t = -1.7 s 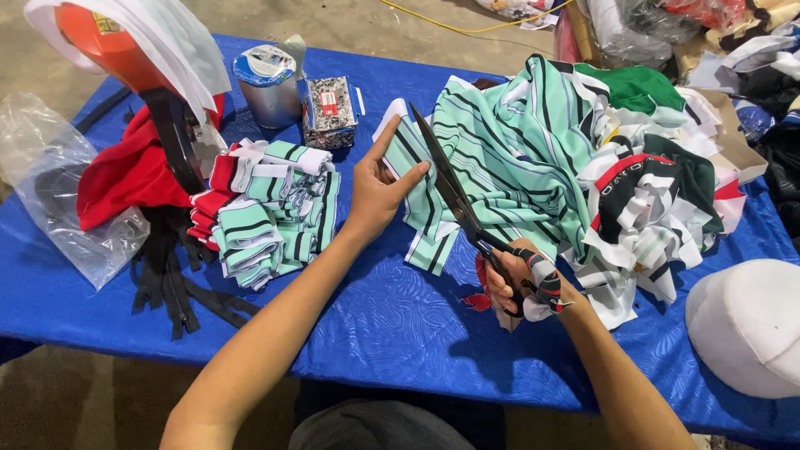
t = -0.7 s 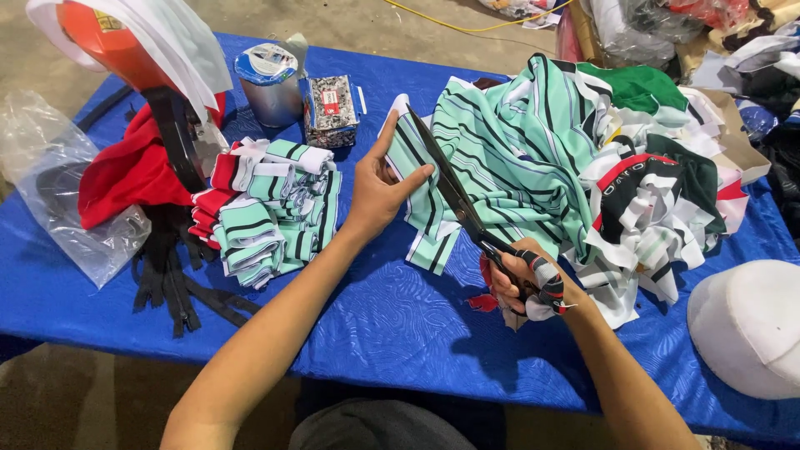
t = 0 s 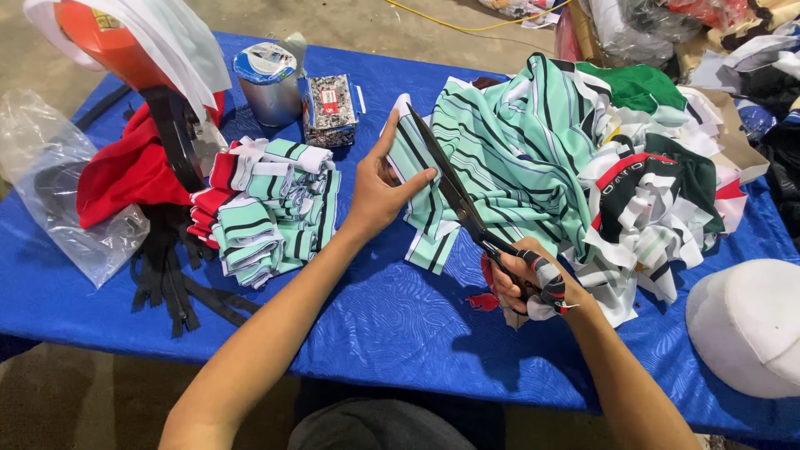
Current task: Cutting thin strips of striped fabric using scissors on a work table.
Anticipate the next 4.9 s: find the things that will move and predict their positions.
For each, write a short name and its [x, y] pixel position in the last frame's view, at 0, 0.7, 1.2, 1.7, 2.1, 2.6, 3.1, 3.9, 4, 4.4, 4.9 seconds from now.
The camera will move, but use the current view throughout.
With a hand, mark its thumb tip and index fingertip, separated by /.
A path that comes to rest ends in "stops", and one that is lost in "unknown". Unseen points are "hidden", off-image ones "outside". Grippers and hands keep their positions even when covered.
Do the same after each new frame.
left hand: [434, 173]/[395, 109] [435, 180]/[394, 112] [440, 184]/[397, 112] [442, 185]/[398, 112] [412, 154]/[388, 116] [429, 167]/[387, 106] [432, 168]/[385, 109] [422, 163]/[390, 110] [424, 163]/[390, 110] [425, 164]/[392, 113] [431, 170]/[397, 115]
right hand: [501, 259]/[505, 287] [513, 249]/[507, 279] [515, 248]/[508, 279] [511, 249]/[509, 283] [499, 259]/[498, 290] [498, 261]/[499, 290] [501, 256]/[500, 287] [504, 259]/[500, 287] [505, 259]/[500, 287] [503, 255]/[501, 287] [509, 258]/[502, 287]

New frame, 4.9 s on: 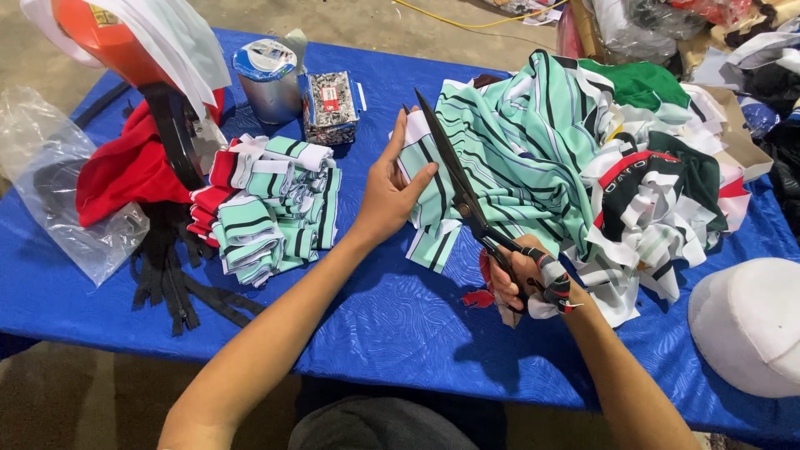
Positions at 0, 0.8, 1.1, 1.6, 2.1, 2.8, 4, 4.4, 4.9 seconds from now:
left hand: [432, 167]/[398, 111] [436, 173]/[403, 114] [436, 174]/[402, 114] [411, 143]/[409, 135] [425, 148]/[424, 152] [425, 149]/[425, 151] [432, 155]/[432, 156] [438, 161]/[437, 160] [437, 162]/[438, 160]
right hand: [510, 256]/[503, 286] [514, 255]/[504, 283] [509, 252]/[507, 284] [497, 257]/[499, 289] [508, 259]/[497, 286] [500, 256]/[496, 286] [491, 252]/[491, 285] [494, 252]/[491, 283] [497, 249]/[495, 279]

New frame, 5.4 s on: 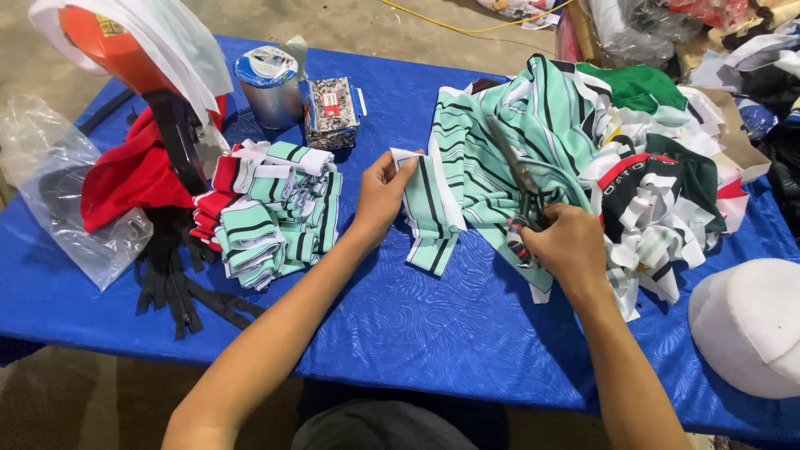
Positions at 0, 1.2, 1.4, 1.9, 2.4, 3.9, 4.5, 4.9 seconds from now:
left hand: [412, 162]/[415, 158] [450, 208]/[454, 185] [452, 205]/[450, 194] [453, 200]/[453, 178] [447, 193]/[437, 185] [445, 194]/[445, 184] [449, 195]/[445, 172] [451, 198]/[447, 191]
right hand: [520, 230]/[542, 225] [454, 194]/[444, 182] [461, 195]/[454, 188] [460, 198]/[454, 182] [470, 188]/[473, 169] [455, 202]/[461, 192] [461, 198]/[459, 189] [464, 192]/[462, 183]

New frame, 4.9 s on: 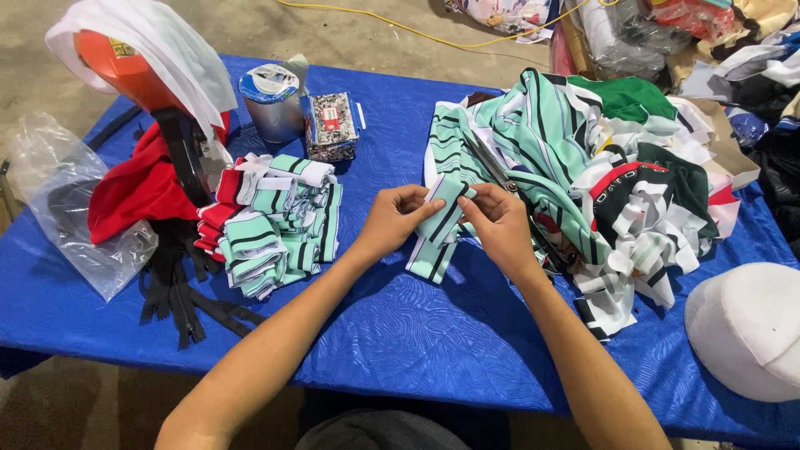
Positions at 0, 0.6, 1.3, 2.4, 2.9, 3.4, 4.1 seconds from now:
left hand: [445, 207]/[442, 200] [439, 197]/[442, 194] [434, 195]/[433, 181] [445, 203]/[444, 195] [436, 195]/[437, 186] [443, 208]/[441, 192] [440, 207]/[429, 174]
right hand: [459, 202]/[456, 192] [460, 201]/[459, 190] [445, 214]/[448, 196] [464, 198]/[468, 181] [444, 216]/[445, 195] [457, 203]/[456, 191] [452, 207]/[471, 173]

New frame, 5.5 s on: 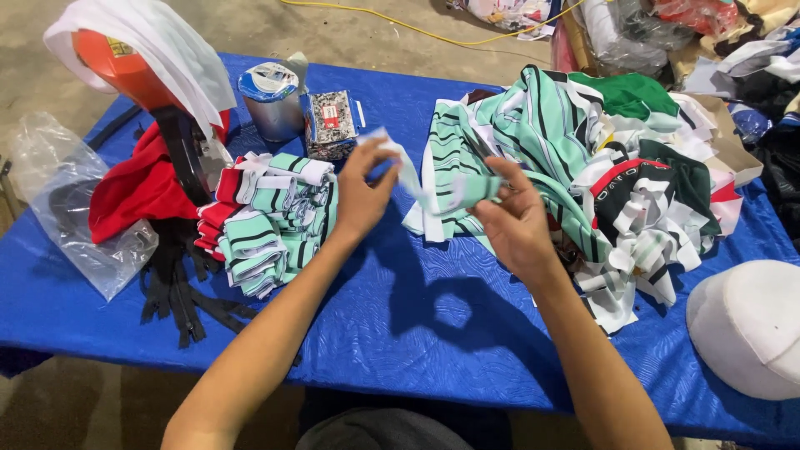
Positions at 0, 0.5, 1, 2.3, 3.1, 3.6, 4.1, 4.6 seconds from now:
mint striped fabric strip: [435, 194] [440, 177] [436, 191] [431, 203] [430, 201] [430, 202] [427, 210] [428, 211]
left hand: [400, 166]/[399, 160] [431, 133]/[431, 127] [430, 202]/[430, 209] [427, 246]/[428, 230] [422, 263]/[421, 241] [423, 246]/[421, 242] [422, 235]/[426, 228] [422, 248]/[421, 237]
right hand: [481, 207]/[489, 161] [460, 209]/[466, 174] [444, 245]/[439, 228] [441, 241]/[440, 231] [435, 256]/[441, 241] [440, 257]/[444, 243] [440, 241]/[440, 229] [440, 244]/[445, 229]

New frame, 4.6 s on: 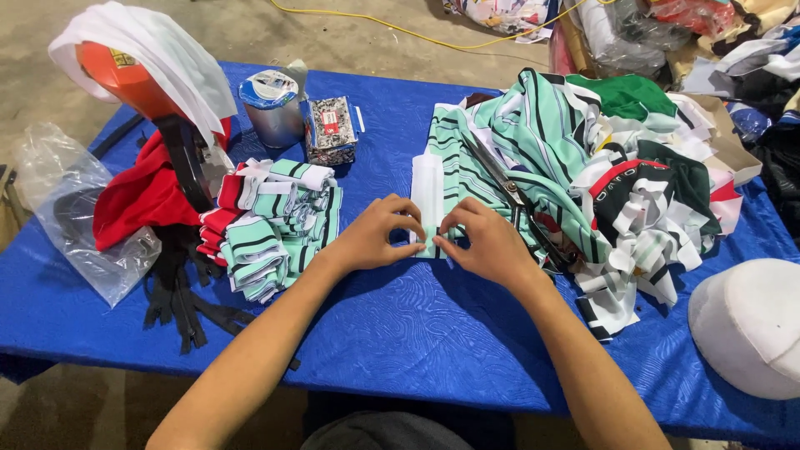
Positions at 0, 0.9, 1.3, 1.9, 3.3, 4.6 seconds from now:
mint striped fabric strip: [428, 214] [426, 217] [426, 217] [426, 219] [422, 235] [423, 235]
left hand: [423, 251]/[421, 240] [420, 241]/[420, 236] [420, 232]/[420, 227] [419, 258]/[421, 238] [420, 247]/[416, 232] [416, 251]/[416, 243]

